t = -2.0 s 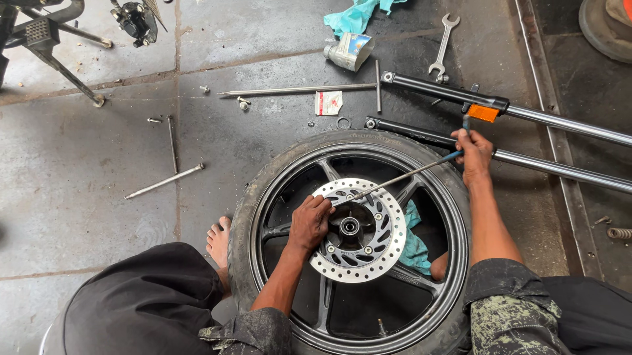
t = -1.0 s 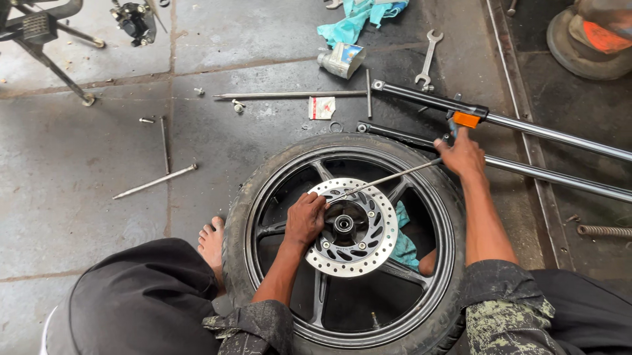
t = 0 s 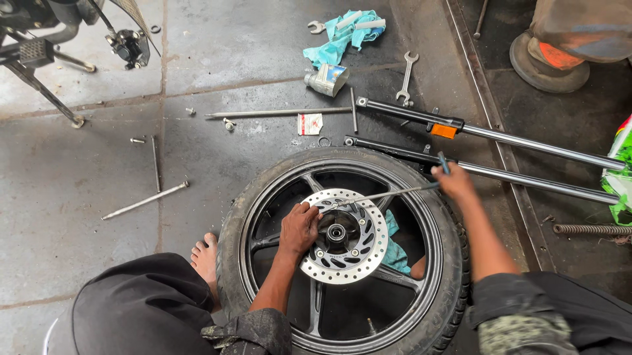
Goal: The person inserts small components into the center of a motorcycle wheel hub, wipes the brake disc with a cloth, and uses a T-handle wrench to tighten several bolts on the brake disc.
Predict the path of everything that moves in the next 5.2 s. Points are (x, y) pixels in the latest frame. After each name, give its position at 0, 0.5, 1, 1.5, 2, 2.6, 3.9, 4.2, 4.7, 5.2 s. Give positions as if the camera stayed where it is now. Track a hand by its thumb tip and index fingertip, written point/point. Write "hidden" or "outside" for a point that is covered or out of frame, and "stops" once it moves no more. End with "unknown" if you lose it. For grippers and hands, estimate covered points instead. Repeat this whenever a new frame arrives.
blue T-handle socket wrench: (410, 190) (414, 196) (416, 194) (415, 198) (426, 210) (435, 226) (433, 234) stops
left hand: (321, 215)/(317, 215) (324, 215)/(318, 212) (385, 255)/(382, 242) (407, 281)/(405, 279) (411, 289)/(408, 282) (409, 288)/(407, 281) (411, 289)/(420, 277) (425, 276)/(432, 269) (402, 273)/(406, 261) (393, 241)/(393, 241)
right hand: (434, 172)/(442, 177) (440, 182)/(446, 184) (445, 181)/(449, 180) (444, 184)/(451, 187) (467, 201)/(465, 202) (476, 223)/(476, 223) (482, 230)/(481, 237) (479, 232)/(480, 236) (476, 243)/(476, 245) (480, 234)/(479, 243)

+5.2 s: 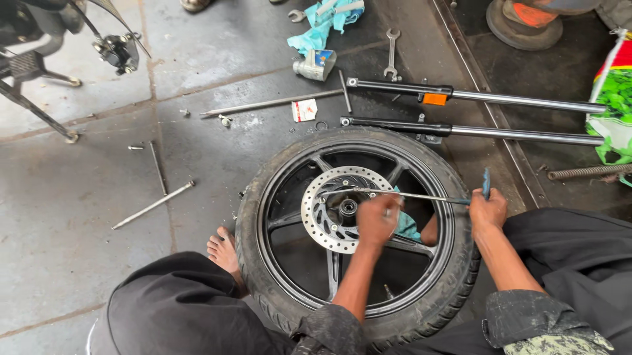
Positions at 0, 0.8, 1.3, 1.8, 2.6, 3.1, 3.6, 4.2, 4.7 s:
blue T-handle socket wrench: (434, 198) (418, 178) (417, 171) (414, 171) (414, 156) (402, 153) (400, 155) (396, 155) (412, 171)
metal Allen key: (336, 192) (335, 187) (336, 183) (335, 182) (330, 154) (332, 194) (337, 198) (339, 201) (348, 196)
left hand: (399, 202)/(399, 202) (326, 191)/(324, 188) (328, 186)/(324, 182) (328, 185)/(325, 182) (323, 156)/(319, 156) (332, 195)/(328, 191) (335, 205)/(330, 201) (337, 209)/(332, 208) (341, 205)/(335, 196)
right hand: (478, 190)/(477, 199) (459, 165)/(458, 163) (456, 155)/(454, 154) (452, 155)/(448, 155) (447, 146)/(443, 145) (433, 125)/(431, 124) (425, 127)/(423, 126) (415, 122)/(417, 123) (435, 146)/(438, 147)

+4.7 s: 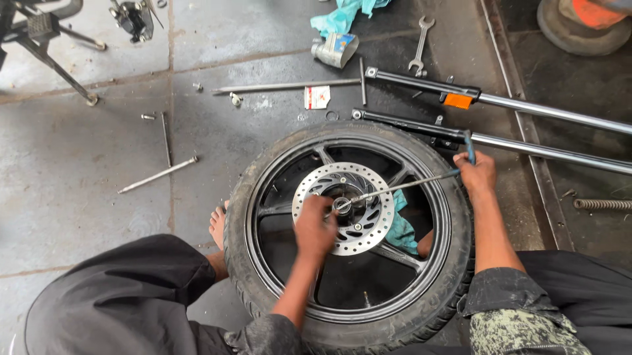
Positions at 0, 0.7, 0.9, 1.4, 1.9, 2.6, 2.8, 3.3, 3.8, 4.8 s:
blue T-handle socket wrench: (425, 181) (431, 190) (433, 195) (444, 218) (442, 209) (430, 185) (444, 175) (470, 166) (472, 158) (459, 152)
metal Allen key: (344, 205) (338, 215) (336, 216) (335, 218) (340, 214) (351, 207) (361, 194) (388, 180) (392, 175) (392, 180)
left hand: (335, 213)/(329, 204) (423, 248)/(418, 248) (420, 251)/(416, 251) (419, 254)/(413, 255) (420, 260)/(416, 256) (354, 207)/(350, 208) (363, 194)/(358, 200) (393, 180)/(393, 184) (397, 175)/(398, 180) (396, 177)/(398, 181)
right hand: (455, 158)/(459, 159) (470, 169)/(469, 168) (474, 179)/(473, 177) (491, 212)/(488, 209) (491, 200)/(489, 198) (471, 164)/(470, 161) (483, 154)/(482, 152) (520, 146)/(522, 143) (518, 135)/(519, 131) (499, 121)/(500, 119)

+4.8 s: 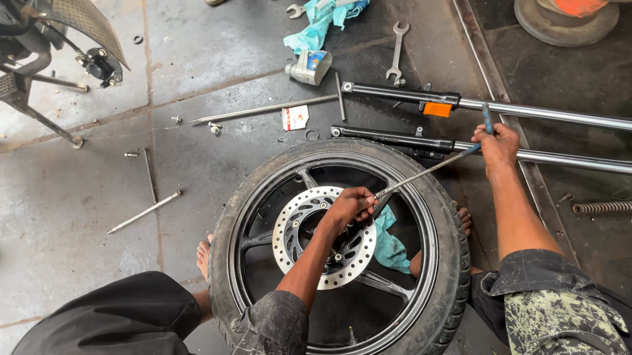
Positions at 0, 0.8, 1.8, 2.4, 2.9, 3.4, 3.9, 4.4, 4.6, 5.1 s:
blue T-handle socket wrench: (439, 166) (455, 179) (459, 197) (466, 203) (460, 205) (470, 218) (472, 241) (476, 253) (476, 259) (478, 242)
metal Allen key: (367, 202) (361, 211) (364, 212) (365, 206) (363, 211) stops
left hand: (372, 198)/(374, 202) (356, 215)/(359, 211) (352, 218)/(355, 214) (413, 279)/(412, 273) (452, 329)/(413, 250) (449, 329)/(412, 247) (449, 330)/(410, 248) (449, 331)/(413, 246) (450, 329)/(413, 244) (449, 326)/(417, 249)
right hand: (477, 132)/(478, 129) (495, 150)/(494, 151) (496, 183)/(503, 184) (514, 199)/(519, 195) (508, 198)/(515, 195) (520, 219)/(529, 216) (526, 252)/(537, 252) (533, 269)/(540, 270) (534, 279)/(542, 281) (537, 255)/(544, 254)

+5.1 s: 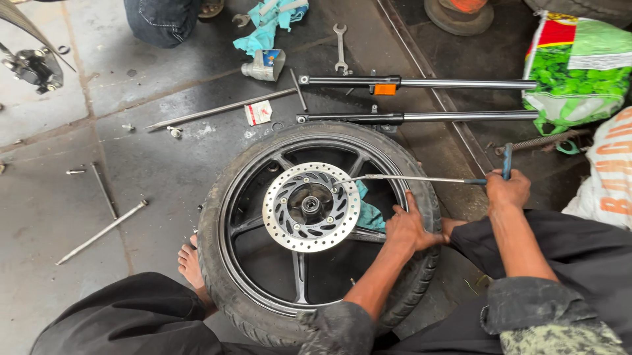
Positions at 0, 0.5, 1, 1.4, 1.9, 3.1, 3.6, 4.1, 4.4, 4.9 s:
blue T-handle socket wrench: (446, 179) (431, 159) (424, 145) (418, 153) (408, 147) (382, 136) (401, 151) (428, 179) (431, 180) (432, 187)
metal Allen key: (348, 180) (356, 176) (359, 173) (356, 153) (349, 185) (340, 185) (342, 192) (346, 199) (346, 201) (338, 210)
left hand: (443, 242)/(403, 192) (350, 181)/(354, 175) (350, 175)/(356, 172) (356, 154)/(362, 155) (346, 194)/(351, 189) (337, 193)/(336, 191) (339, 203)/(335, 200) (337, 208)/(336, 203) (337, 211)/(336, 203) (409, 208)/(409, 202)
right hand: (490, 175)/(494, 173) (469, 138)/(470, 141) (458, 112)/(459, 112) (451, 135)/(451, 136) (432, 110)/(434, 113) (396, 97)/(399, 96) (422, 115)/(424, 116) (458, 148)/(460, 156) (463, 150)/(466, 156) (467, 158)/(467, 165)

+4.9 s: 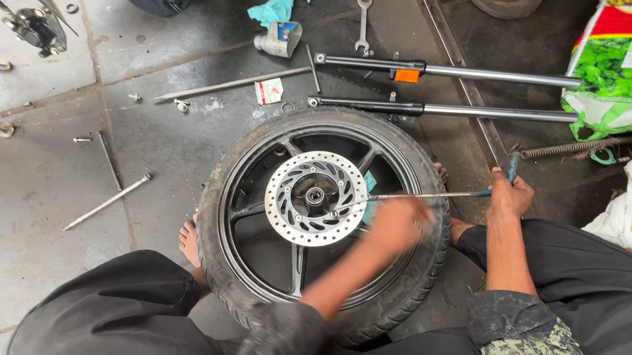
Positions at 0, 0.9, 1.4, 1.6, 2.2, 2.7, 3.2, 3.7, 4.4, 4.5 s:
blue T-handle socket wrench: (452, 194) (449, 138) (403, 134) (397, 144) (393, 147) (391, 145) (390, 145) (390, 147) (415, 124) (409, 128)
metal Allen key: (348, 205) (366, 197) (365, 193) (365, 187) (365, 169) (344, 182) (344, 183) (345, 179) (344, 175) (344, 171)
left hand: (425, 220)/(426, 213) (370, 194)/(373, 198) (370, 191)/(369, 196) (372, 192)/(370, 196) (366, 169)/(367, 172) (342, 177)/(345, 180) (341, 178)/(344, 180) (344, 178)/(347, 181) (347, 179)/(339, 186) (347, 179)/(339, 185)
right hand: (496, 168)/(496, 176) (490, 95)/(491, 97) (439, 115)/(438, 117) (424, 118)/(427, 123) (417, 127)/(421, 130) (417, 126)/(421, 129) (417, 127)/(420, 129) (415, 128)/(420, 133) (453, 91)/(451, 96) (444, 93)/(442, 96)

